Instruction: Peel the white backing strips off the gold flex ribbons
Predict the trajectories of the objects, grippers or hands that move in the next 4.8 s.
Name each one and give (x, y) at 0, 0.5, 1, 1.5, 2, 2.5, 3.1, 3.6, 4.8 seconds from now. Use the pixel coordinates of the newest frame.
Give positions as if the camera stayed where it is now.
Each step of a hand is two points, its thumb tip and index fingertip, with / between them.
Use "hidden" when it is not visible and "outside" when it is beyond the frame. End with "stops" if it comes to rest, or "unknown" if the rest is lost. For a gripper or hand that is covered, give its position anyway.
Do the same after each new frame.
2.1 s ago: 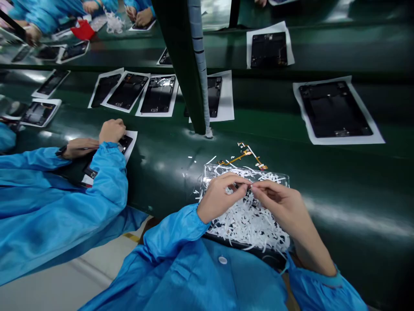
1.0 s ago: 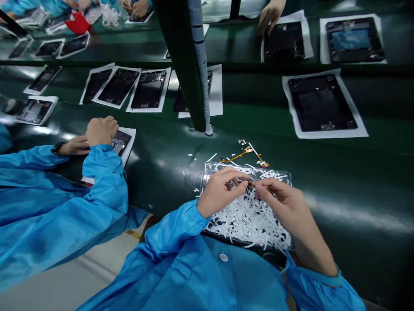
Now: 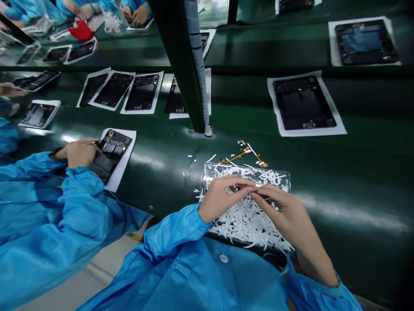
gold flex ribbon: (254, 188) (251, 184) (252, 187) (239, 187) (253, 188) (253, 184) (253, 183) (246, 177) (157, 155)
left hand: (252, 188)/(256, 186) (246, 184)/(250, 177) (249, 188)/(254, 187) (236, 190)/(230, 193) (250, 193)/(252, 187) (246, 189)/(252, 183) (246, 186)/(250, 183) (249, 184)/(246, 169) (143, 154)/(140, 148)
right hand: (254, 196)/(247, 194) (258, 190)/(254, 188) (253, 192)/(249, 189) (284, 216)/(282, 178) (262, 199)/(251, 175) (258, 191)/(254, 190) (256, 190)/(258, 193) (252, 190)/(249, 181) (241, 157)/(238, 153)

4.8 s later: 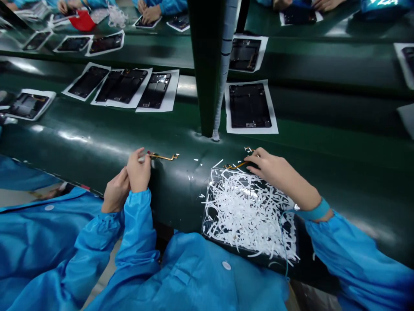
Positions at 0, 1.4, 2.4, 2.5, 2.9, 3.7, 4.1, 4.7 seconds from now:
gold flex ribbon: (241, 164) (259, 189) (258, 191) (260, 193) (265, 193) (259, 191) (252, 188) (257, 191)
left hand: (147, 156)/(144, 149) (254, 188)/(259, 187) (246, 193)/(253, 188) (253, 196)/(258, 190) (260, 198)/(263, 191) (245, 190)/(252, 182) (244, 181)/(247, 184) (254, 192)/(255, 183)
right hand: (250, 165)/(247, 160) (263, 196)/(260, 193) (266, 196)/(260, 196) (262, 197)/(257, 196) (268, 197)/(261, 196) (265, 194)/(262, 196) (256, 203)/(253, 203) (261, 196)/(255, 195)

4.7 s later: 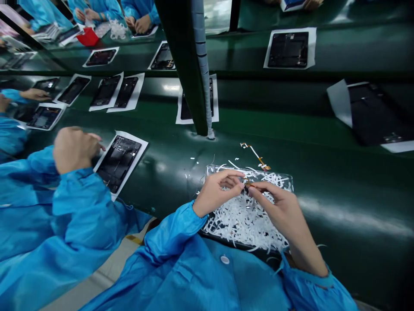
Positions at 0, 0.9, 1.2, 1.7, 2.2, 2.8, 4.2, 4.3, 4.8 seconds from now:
gold flex ribbon: (247, 185) (239, 181) (248, 190) (250, 193) (265, 197) (254, 189) (252, 182) (251, 182) (248, 185)
left hand: (244, 186)/(246, 177) (225, 168)/(227, 169) (246, 191)/(244, 182) (237, 188)/(239, 189) (265, 206)/(263, 199) (253, 192)/(255, 189) (249, 184)/(251, 184) (248, 183)/(250, 183) (247, 189)/(248, 190)
right hand: (250, 190)/(246, 189) (250, 198)/(246, 198) (251, 197)/(246, 196) (259, 204)/(255, 201) (264, 211)/(255, 176) (262, 195)/(255, 177) (257, 187)/(254, 184) (257, 188)/(253, 187) (253, 191)/(254, 193)

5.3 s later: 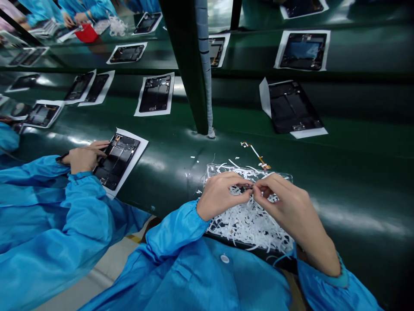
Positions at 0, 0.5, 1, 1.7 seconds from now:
gold flex ribbon: (251, 187) (251, 185) (252, 187) (242, 183)
left hand: (248, 191)/(254, 185) (246, 187)/(251, 187) (244, 187)/(246, 191) (240, 186)/(246, 188)
right hand: (256, 191)/(256, 192) (254, 189)/(256, 191) (265, 190)/(260, 190) (248, 187)/(245, 185)

